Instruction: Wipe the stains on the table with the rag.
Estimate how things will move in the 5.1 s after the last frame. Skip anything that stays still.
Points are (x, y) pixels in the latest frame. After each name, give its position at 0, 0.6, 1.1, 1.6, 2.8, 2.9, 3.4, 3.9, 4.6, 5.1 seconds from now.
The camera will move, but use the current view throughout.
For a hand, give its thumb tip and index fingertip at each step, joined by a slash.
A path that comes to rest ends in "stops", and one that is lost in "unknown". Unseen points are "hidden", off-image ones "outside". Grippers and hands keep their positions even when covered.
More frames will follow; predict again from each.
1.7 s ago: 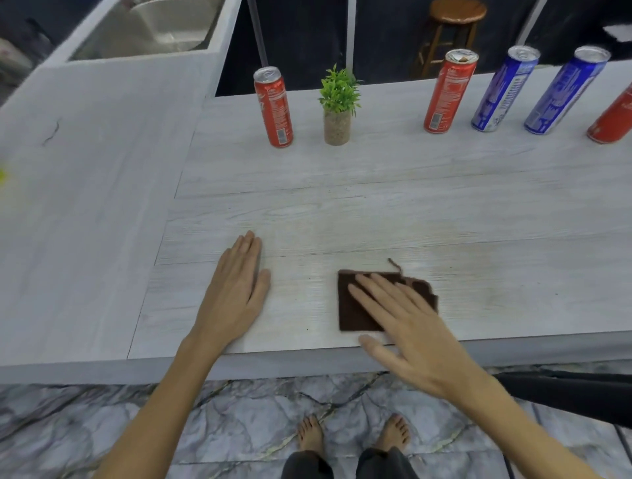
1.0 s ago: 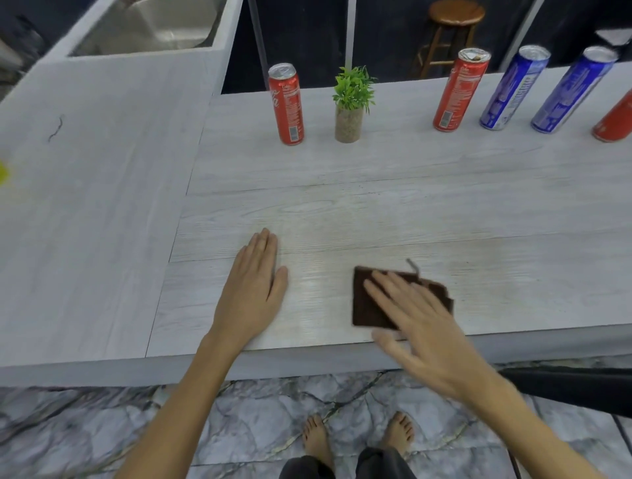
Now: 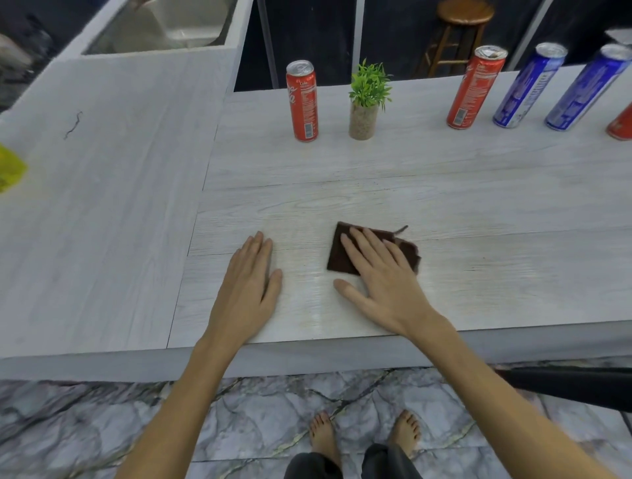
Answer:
brown rag: (373, 253) (362, 260) (358, 269) (310, 313) (476, 246) (448, 234) (482, 254) (475, 299) (475, 259) (492, 230)
left hand: (275, 269)/(266, 238) (272, 269)/(263, 237) (223, 267)/(213, 238) (222, 269)/(213, 240) (352, 254)/(338, 222) (354, 256)/(340, 224) (355, 257)/(341, 224) (360, 253)/(344, 221) (409, 252)/(393, 218) (409, 252)/(392, 219)
right hand: (338, 279)/(347, 235) (330, 286)/(338, 242) (331, 297)/(334, 252) (286, 353)/(282, 297) (442, 260)/(453, 224) (414, 252)/(425, 214) (451, 276)/(452, 233) (443, 334)/(443, 280) (447, 289)/(445, 241) (456, 254)/(463, 212)

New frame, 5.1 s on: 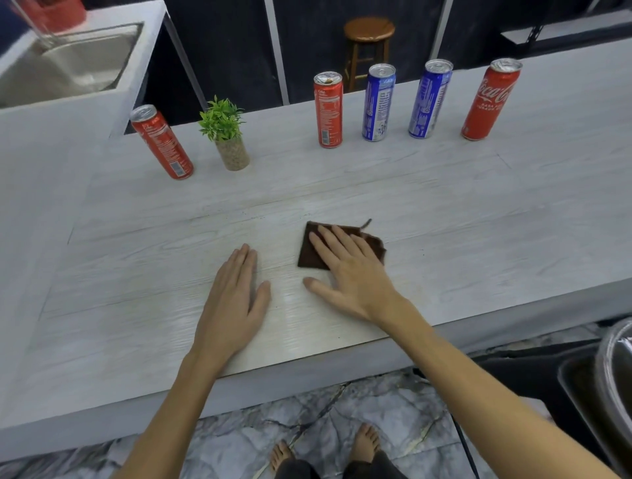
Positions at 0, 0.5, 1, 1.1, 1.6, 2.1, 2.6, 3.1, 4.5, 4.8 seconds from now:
brown rag: (341, 248) (414, 259) (322, 254) (326, 283) (325, 209) (271, 283) (258, 208) (219, 278) (140, 264) (158, 336)
left hand: (263, 281)/(249, 249) (263, 282)/(250, 249) (263, 280)/(250, 249) (252, 275)/(244, 246) (196, 278)/(181, 250) (194, 279)/(180, 248) (139, 285)/(125, 256) (136, 290)/(122, 259) (81, 310)/(68, 280) (80, 311)/(66, 281)
right hand: (306, 277)/(316, 233) (383, 286)/(391, 240) (295, 289)/(296, 243) (302, 321)/(297, 271) (298, 231)/(305, 197) (249, 322)/(245, 274) (232, 229)/(241, 196) (197, 314)/(195, 269) (119, 292)/(114, 256) (143, 374)/(130, 328)

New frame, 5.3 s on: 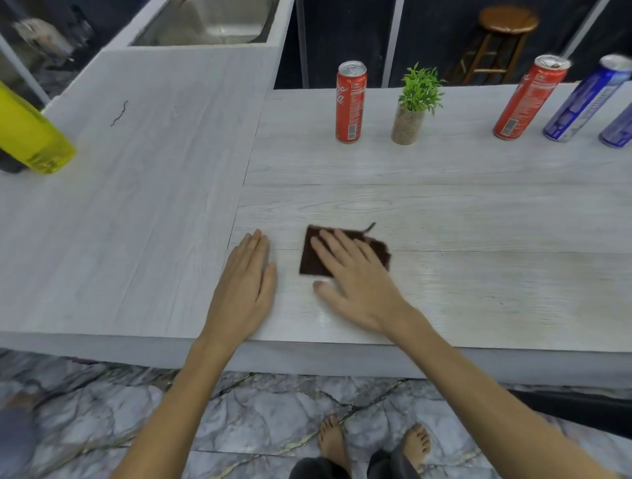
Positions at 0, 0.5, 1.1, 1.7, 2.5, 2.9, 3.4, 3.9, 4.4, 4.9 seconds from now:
brown rag: (344, 253) (371, 255) (453, 298) (445, 309) (489, 289) (420, 288) (538, 254) (485, 308) (473, 252) (479, 262)
left hand: (269, 265)/(261, 236) (268, 272)/(259, 241) (289, 275)/(285, 245) (337, 278)/(326, 244) (336, 279)/(326, 245) (340, 276)/(327, 243) (404, 276)/(384, 240) (388, 276)/(374, 243) (388, 274)/(375, 242) (294, 274)/(285, 244)
right hand: (318, 281)/(319, 238) (341, 277)/(348, 236) (421, 326)/(426, 276) (416, 342)/(413, 289) (459, 318)/(457, 270) (390, 323)/(389, 271) (503, 270)/(508, 231) (459, 345)/(450, 290) (441, 278)/(442, 235) (451, 288)/(449, 244)

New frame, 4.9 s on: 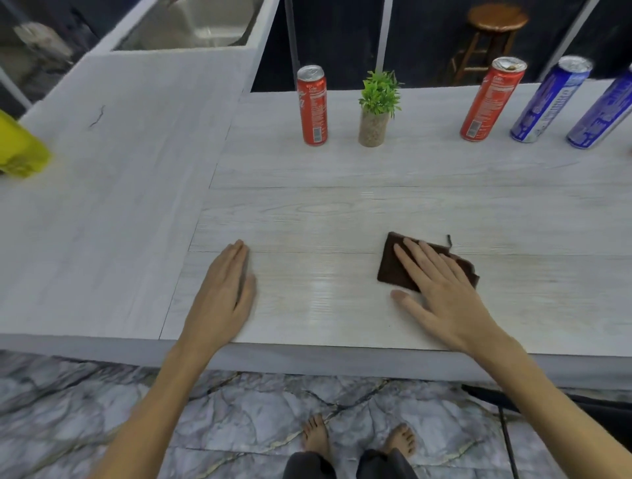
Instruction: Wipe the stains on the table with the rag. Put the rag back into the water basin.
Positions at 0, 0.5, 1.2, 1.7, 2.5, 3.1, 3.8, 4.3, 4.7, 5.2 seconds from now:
brown rag: (427, 265) (323, 315) (307, 297) (313, 297) (324, 306) (452, 322) outside outside outside outside
left hand: (249, 277)/(242, 247) (249, 277)/(242, 246) (250, 279)/(251, 252) (288, 292)/(283, 270) (291, 282)/(306, 277) (417, 316)/(423, 272) outside outside outside outside
right hand: (397, 291)/(400, 246) (295, 350)/(295, 297) (311, 301)/(307, 271) (325, 295)/(338, 275) (344, 292)/(343, 287) (458, 342)/(482, 296) outside outside outside outside

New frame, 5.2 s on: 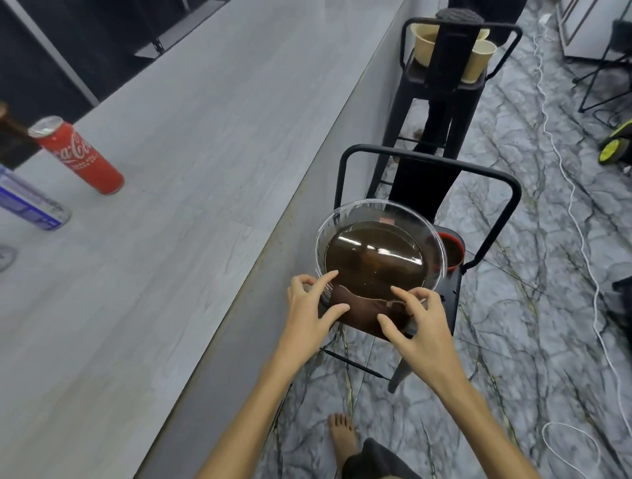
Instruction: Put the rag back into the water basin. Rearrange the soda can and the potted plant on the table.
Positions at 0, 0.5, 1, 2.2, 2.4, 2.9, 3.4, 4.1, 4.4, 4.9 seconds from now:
brown rag: (365, 311) (344, 326) (344, 326) hidden hidden hidden hidden hidden hidden hidden
blue soda can: (28, 200) (28, 200) (28, 200) (13, 193) (15, 193) outside outside outside outside outside
red Coca-Cola can: (78, 155) (78, 155) (78, 155) (85, 156) (85, 157) (52, 190) outside outside outside outside
left hand: (346, 302)/(337, 271) (285, 289)/(281, 270) (108, 324)/(116, 303) (38, 189)/outside (38, 191)/outside (18, 226)/outside outside outside outside outside
right hand: (382, 319)/(394, 290) (322, 302)/(331, 265) (190, 321)/(189, 281) (72, 175)/(74, 128) (72, 174)/(73, 133) (41, 212)/(34, 167) outside outside outside outside

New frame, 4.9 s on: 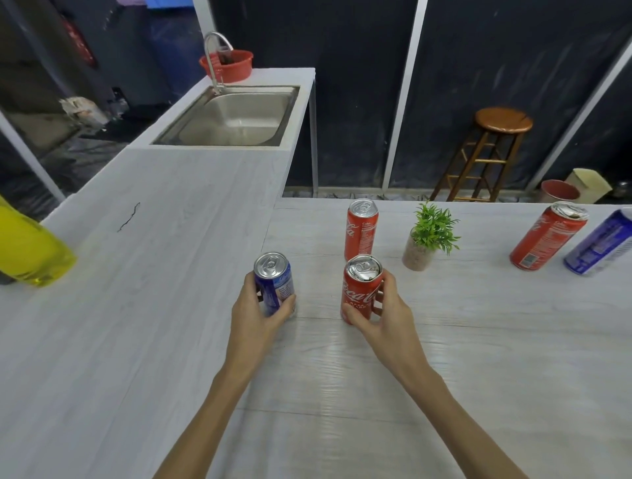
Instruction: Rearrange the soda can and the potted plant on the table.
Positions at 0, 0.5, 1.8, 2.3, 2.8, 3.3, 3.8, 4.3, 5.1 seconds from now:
red Coca-Cola can: (360, 229) (360, 229) (360, 229) (360, 229) (360, 229) (359, 233) (370, 231) (413, 248) (447, 290)
left hand: (294, 298)/(274, 279) (294, 305)/(272, 281) (300, 336)/(274, 313) (334, 330)/(321, 303) (332, 325)/(321, 299) (332, 325)/(322, 300) (337, 329)/(324, 301) (353, 342)/(337, 312) (365, 365)/(349, 332)
right hand: (343, 307)/(368, 269) (343, 308)/(367, 273) (388, 283)/(396, 256) (391, 251)/(402, 223) (356, 226)/(379, 187) (351, 237)/(366, 207) (363, 238)/(379, 204) (406, 255)/(429, 214) (442, 300)/(463, 262)

